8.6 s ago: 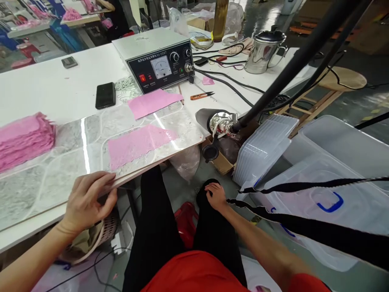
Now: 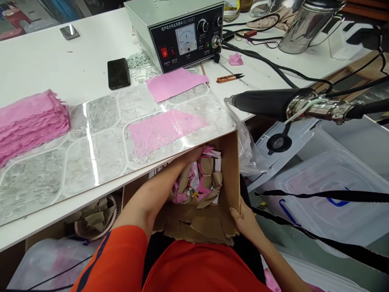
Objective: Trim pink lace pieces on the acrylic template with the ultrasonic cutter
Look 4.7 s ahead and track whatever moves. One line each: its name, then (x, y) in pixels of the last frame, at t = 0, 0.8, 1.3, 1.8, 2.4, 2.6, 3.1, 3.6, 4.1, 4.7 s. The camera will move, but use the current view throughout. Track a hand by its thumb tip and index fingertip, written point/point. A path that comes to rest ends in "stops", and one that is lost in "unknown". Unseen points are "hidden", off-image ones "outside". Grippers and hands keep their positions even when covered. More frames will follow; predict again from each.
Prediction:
pink lace piece: hidden hidden hidden hidden (202, 205) (200, 199) (202, 196) (226, 214) (69, 153) (196, 115)
pink fabric bundle with white paper: (210, 153) (199, 201) (198, 204) (196, 205) (186, 215) stops
left hand: (212, 147)/(211, 142) (200, 206)/(201, 201) (203, 212)/(203, 206) (204, 211)/(204, 206) (197, 195)/(200, 192) (189, 188)/(193, 186) (183, 184)/(187, 180) (181, 185)/(184, 179) (184, 185)/(187, 181) (186, 189)/(189, 185)
right hand: (230, 208)/(229, 190) (233, 193)/(238, 175) unknown

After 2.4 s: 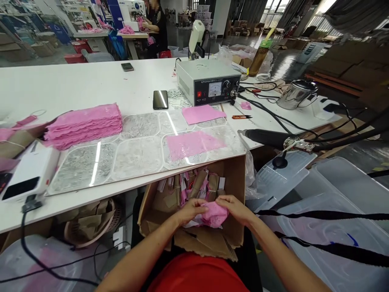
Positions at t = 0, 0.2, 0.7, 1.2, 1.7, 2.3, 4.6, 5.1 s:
pink lace piece: (214, 213) (213, 207) (216, 204) (245, 208) (178, 141) (229, 135) (188, 153) (189, 153)
left hand: (209, 204)/(211, 203) (203, 196)/(206, 196) (198, 191)/(201, 189) (196, 192)/(199, 188) (196, 195)/(198, 192) (196, 200)/(199, 197) unknown
right hand: (215, 200)/(220, 208) (223, 200)/(224, 200) (236, 195)/(233, 192) (246, 191)/(238, 173) (183, 119)/(175, 103) (201, 112)/(199, 111) (170, 138)/(173, 137) (168, 138)/(170, 136)

